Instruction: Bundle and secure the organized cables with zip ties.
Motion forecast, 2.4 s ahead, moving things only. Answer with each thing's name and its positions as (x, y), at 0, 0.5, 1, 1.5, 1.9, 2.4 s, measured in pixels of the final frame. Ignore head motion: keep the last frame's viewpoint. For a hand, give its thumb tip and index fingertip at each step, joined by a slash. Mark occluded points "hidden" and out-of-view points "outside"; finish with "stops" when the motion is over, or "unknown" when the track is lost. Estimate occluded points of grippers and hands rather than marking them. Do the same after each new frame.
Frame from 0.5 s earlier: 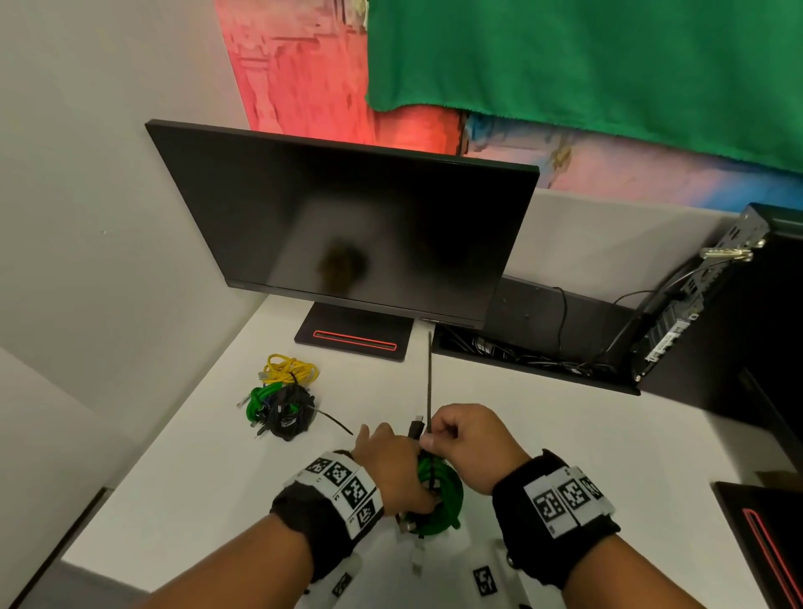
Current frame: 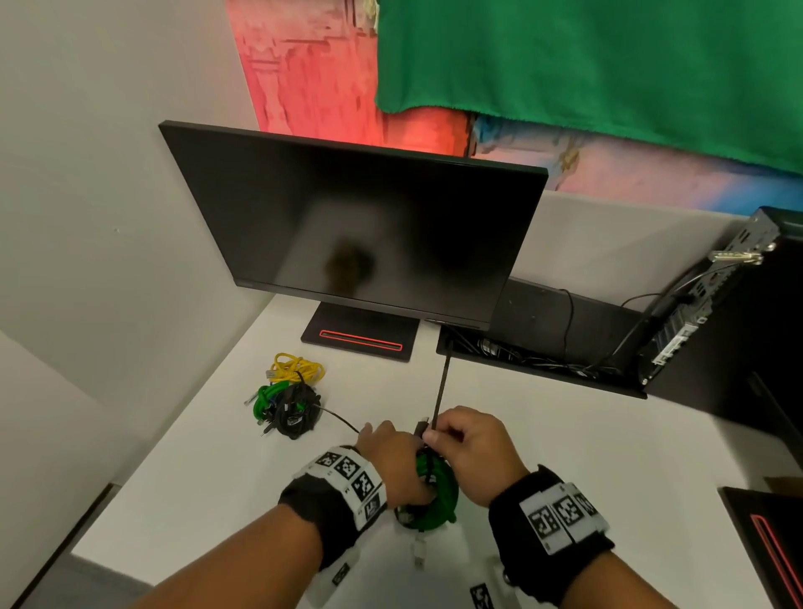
green, white and black cable bundle: (432, 493) (408, 497) (395, 475) (398, 454) (402, 398) (413, 410)
black, green and yellow cable bundle: (290, 399) (290, 399) (290, 399) (294, 396) (322, 390) (336, 390)
left hand: (432, 490)/(421, 462) (419, 495)/(401, 476) (377, 469)/(380, 445) (294, 412)/(266, 361) (314, 401)/(303, 362) (323, 400)/(318, 360)
right hand: (424, 433)/(433, 448) (404, 449)/(408, 465) (395, 458)/(402, 433) (419, 427)/(418, 430) (427, 387)/(421, 384) (436, 407)/(432, 411)

